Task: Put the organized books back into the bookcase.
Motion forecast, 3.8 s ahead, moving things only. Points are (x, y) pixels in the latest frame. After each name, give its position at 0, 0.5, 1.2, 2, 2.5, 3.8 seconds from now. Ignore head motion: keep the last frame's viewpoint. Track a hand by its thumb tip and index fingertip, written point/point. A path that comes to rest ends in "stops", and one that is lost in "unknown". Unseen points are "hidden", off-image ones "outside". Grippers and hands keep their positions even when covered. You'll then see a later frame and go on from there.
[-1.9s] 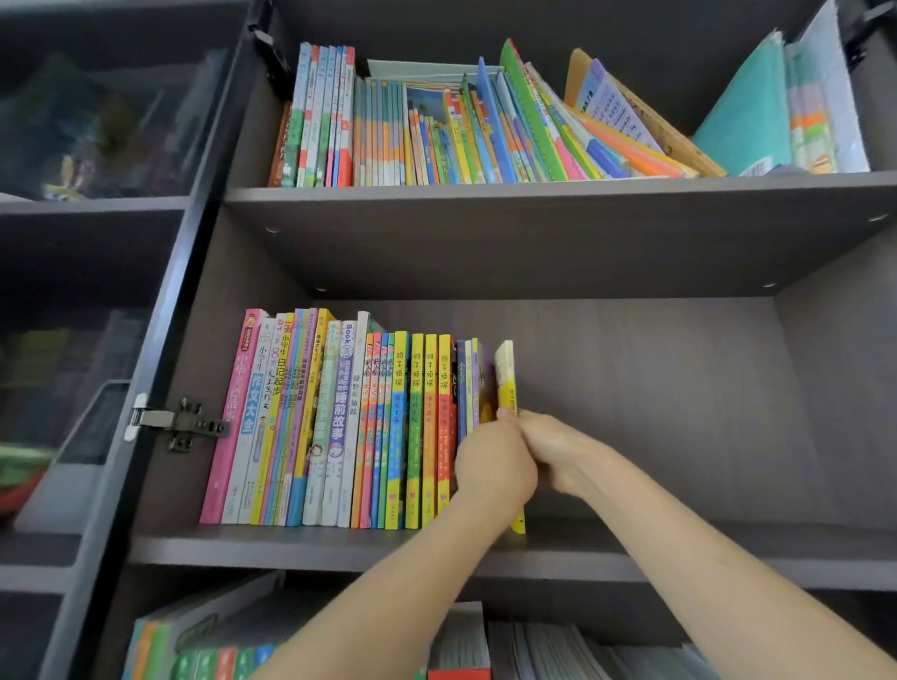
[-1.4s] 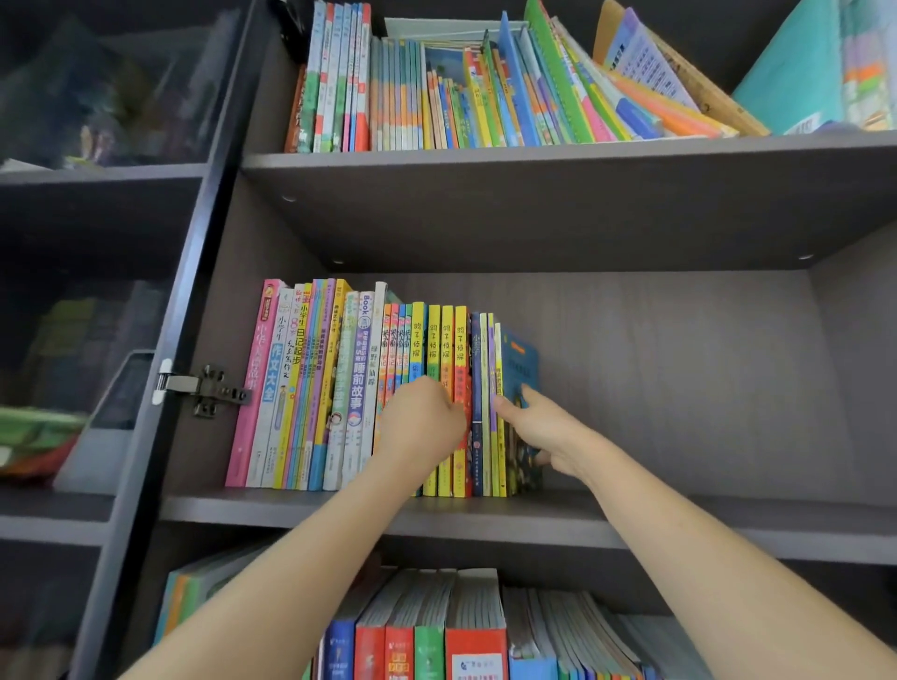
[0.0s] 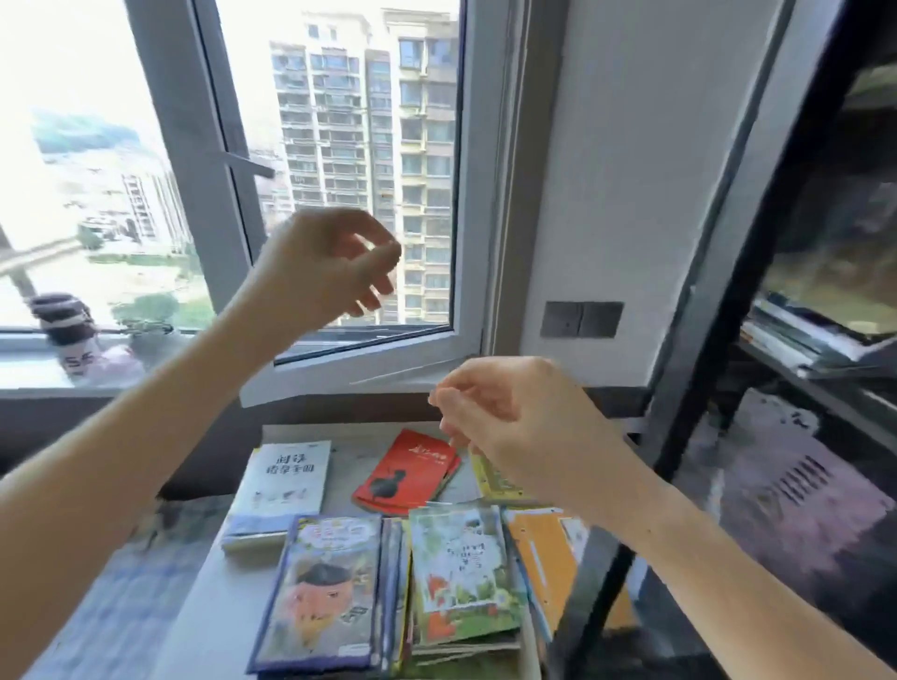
stack of thin books with blue and orange spines: (278, 498) (278, 498) (271, 496) (321, 399) (374, 306) hidden
white reading guide booklet: (280, 487) (280, 487) (273, 488) (327, 404) (369, 320) hidden
left hand: (402, 247)/(405, 256) (222, 476)/(205, 510) (252, 484)/(237, 518) (298, 418)/(293, 398) (308, 357)/(357, 304) unknown
right hand: (437, 392)/(430, 414) (334, 466)/(324, 480) (299, 494)/(303, 491) (344, 424)/(348, 408) (383, 338)/(408, 284) unknown

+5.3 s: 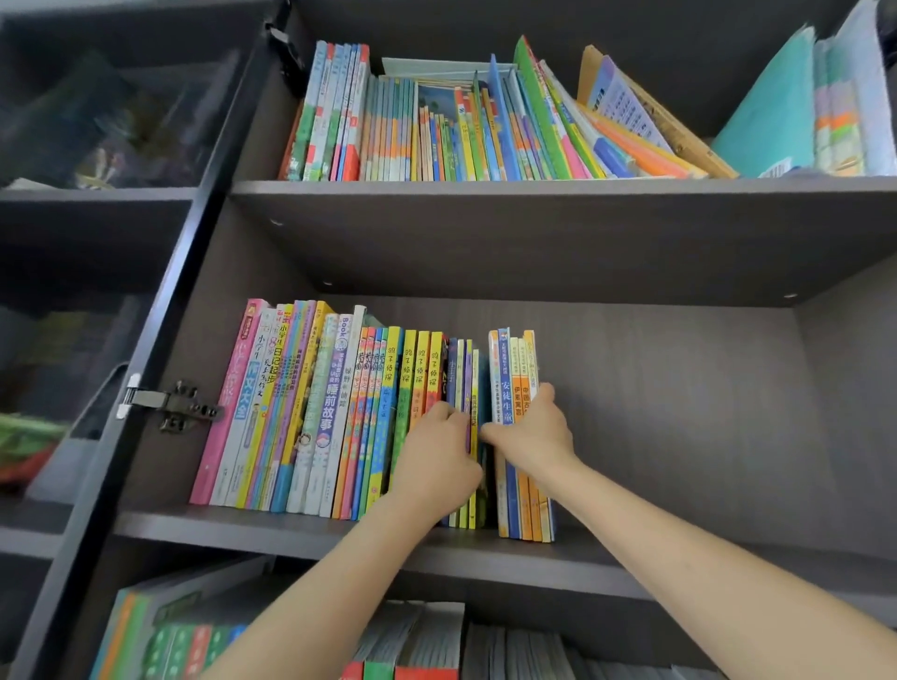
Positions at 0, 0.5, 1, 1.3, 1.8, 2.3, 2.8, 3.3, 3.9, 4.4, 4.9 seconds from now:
blue picture book with yellow spine: (479, 421) (479, 421) (479, 421) (488, 441) (474, 440) (473, 404) (479, 401) (477, 431) (422, 286) (541, 369) (537, 420)
stack of thin books with blue and orange spines: (519, 435) (509, 439) (511, 440) (521, 439) (524, 441) (525, 440) (526, 442) (528, 442) (509, 440) (513, 452) (513, 452)
white reading guide booklet: (538, 407) (533, 430) (542, 430) (561, 426) (573, 435) (575, 436) (580, 441) (583, 439) (571, 441) (545, 429) (545, 429)
yellow cartoon family book: (533, 407) (515, 429) (528, 429) (553, 428) (568, 434) (571, 435) (577, 441) (580, 439) (559, 438) (552, 426) (552, 426)
left hand: (464, 446)/(471, 411) (474, 449)/(468, 398) (474, 399)/(470, 350) (461, 389)/(468, 342) (449, 427)/(455, 405) (480, 453)/(486, 437) (471, 448)/(507, 430) (481, 422)/(479, 437) (385, 236)/(385, 250) (507, 328)/(501, 339) (525, 426)/(517, 418)
right hand: (481, 422)/(518, 393) (465, 486)/(514, 422) (473, 484)/(517, 423) (478, 486)/(517, 425) (478, 484)/(520, 425) (483, 473)/(521, 431) (480, 480)/(524, 430) (481, 486)/(523, 438) (455, 482)/(521, 426) (561, 396)/(538, 417) (519, 410)/(517, 439)

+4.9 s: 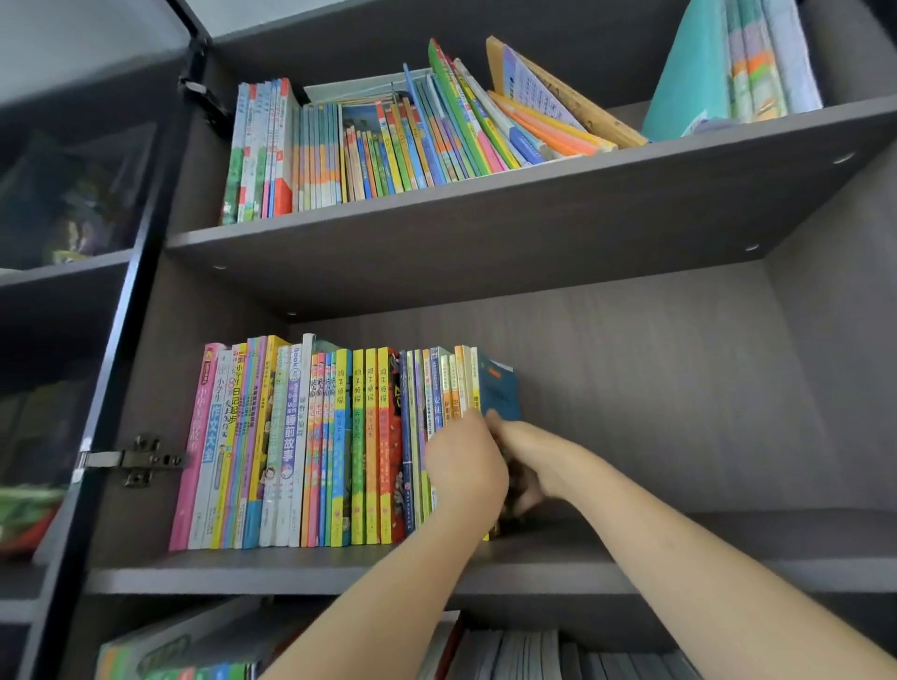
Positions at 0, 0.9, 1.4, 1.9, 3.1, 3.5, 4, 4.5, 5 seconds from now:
blue picture book with yellow spine: (498, 418) (500, 433) (497, 445) (503, 443) (516, 450) (522, 455) (506, 457) (524, 455) (513, 455)
stack of thin books with blue and orange spines: (450, 393) (450, 393) (450, 393) (450, 393) (450, 393) (450, 393) (450, 393) (490, 456) (495, 461)
white reading guide booklet: (468, 386) (468, 386) (468, 386) (468, 386) (495, 450) (506, 479) (482, 455) (516, 455) (507, 455)
yellow cartoon family book: (461, 386) (461, 386) (461, 386) (461, 386) (487, 444) (479, 427) (333, 330) (398, 343) (459, 436)
left hand: (479, 427)/(472, 420) (427, 462)/(436, 464) (449, 401)/(432, 370) (444, 344)/(460, 332) (497, 367)/(492, 404) (468, 362)/(467, 375) (276, 271)/(279, 300) (360, 294)/(356, 316) (455, 393)/(450, 394)
right hand: (476, 411)/(485, 439) (437, 449)/(481, 416) (446, 428)/(468, 412) (465, 381)/(477, 334) (499, 338)/(500, 343) (510, 334)/(493, 334) (433, 365)/(441, 358) (484, 357)/(492, 353) (466, 349)/(498, 338)

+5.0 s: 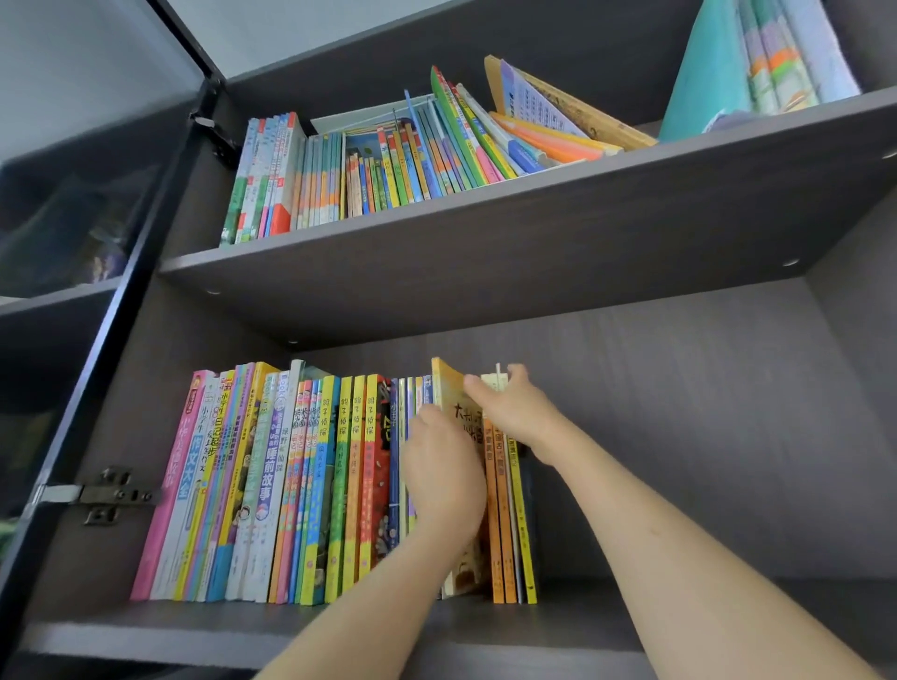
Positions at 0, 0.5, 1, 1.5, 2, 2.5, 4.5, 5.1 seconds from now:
blue picture book with yellow spine: (523, 498) (511, 493) (506, 487) (511, 493) (511, 493) (504, 496) (507, 490) (501, 480)
stack of thin books with blue and orange spines: (496, 505) (451, 490) stops
white reading guide booklet: (513, 498) (480, 495) (480, 495) (475, 479) (426, 444) (311, 392) (454, 474) hidden
yellow cartoon family book: (460, 474) (441, 487) (437, 494) stops
left hand: (453, 423)/(448, 425) (455, 481)/(452, 534) (448, 389)/(449, 342) (469, 363)/(466, 366) (397, 339)/(373, 304) (262, 325)/(255, 310) (448, 561)/(428, 584) (449, 370)/(451, 380)
right hand: (466, 374)/(505, 363) (450, 447)/(480, 433) (433, 467)/(478, 427) (457, 440)/(492, 429) (443, 413)/(489, 397) (444, 421)/(488, 398) (472, 472)/(492, 464) (463, 544)/(498, 510)

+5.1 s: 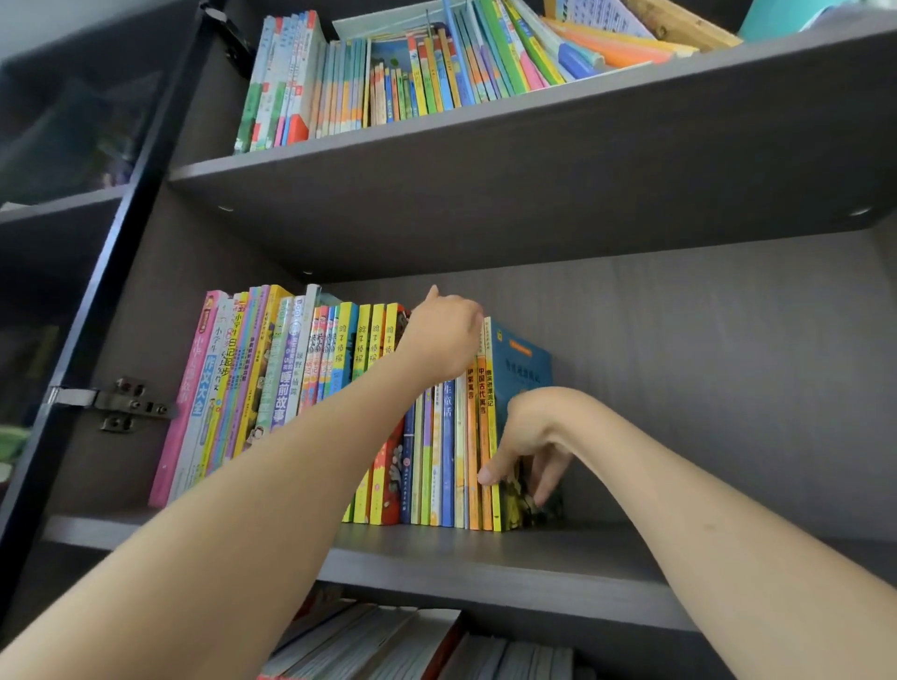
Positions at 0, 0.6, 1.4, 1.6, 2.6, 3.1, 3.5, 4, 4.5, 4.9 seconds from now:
blue picture book with yellow spine: (519, 423) (524, 426) (529, 432) (532, 438) hidden hidden hidden hidden hidden hidden
left hand: (472, 309)/(473, 321) (402, 356)/(394, 346) (275, 414)/(273, 388) (262, 423)/(264, 404) unknown
right hand: (476, 482)/(511, 454) (449, 450)/(522, 368) (449, 388)/(535, 329) (462, 338)/(538, 272) unknown

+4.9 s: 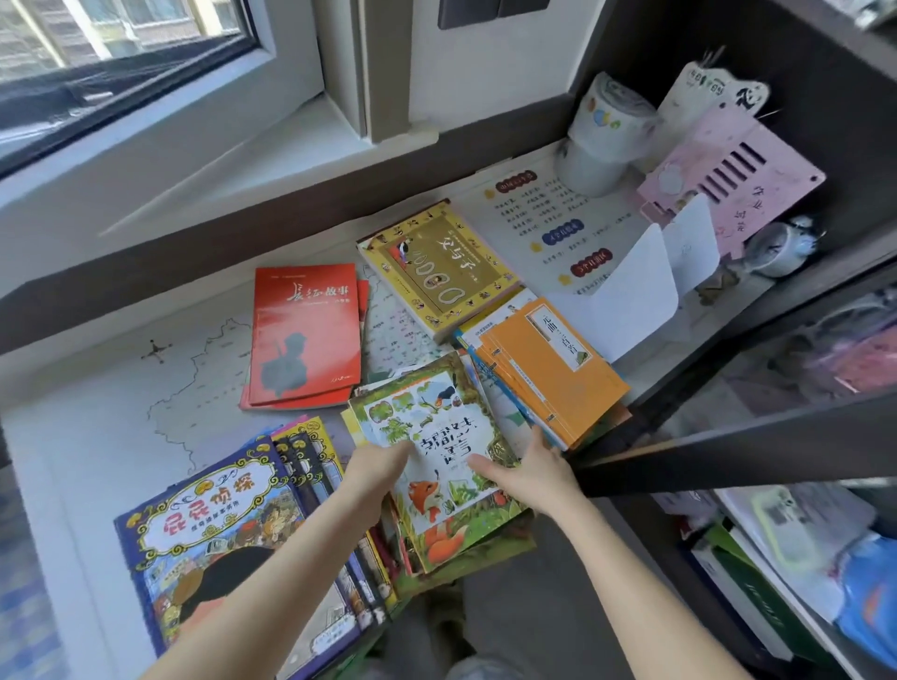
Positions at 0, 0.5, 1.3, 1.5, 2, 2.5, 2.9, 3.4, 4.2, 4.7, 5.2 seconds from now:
stack of books with green fox cover: (437, 463) (452, 460) (442, 431) (456, 364) (471, 393) (502, 447) (482, 468) (485, 466) (477, 392) (452, 411) (515, 520)
left hand: (411, 446)/(389, 456) (441, 422)/(410, 439) (398, 422)/(408, 414) (397, 363)/(410, 355) (419, 428)/(416, 345) (476, 420)/(439, 400) (446, 422)/(404, 457) (446, 428)/(426, 435) (445, 448)/(412, 359) (422, 479)/(388, 403) (459, 636)/(441, 474)
right hand: (466, 454)/(538, 421) (479, 453)/(519, 435) (450, 443)/(509, 364) (470, 409)/(528, 333) (478, 448)/(506, 390) (498, 397)/(513, 355) (459, 410)/(492, 382) (466, 404)/(505, 387) (504, 431)/(499, 366) (479, 480)/(492, 389) outside/(641, 505)

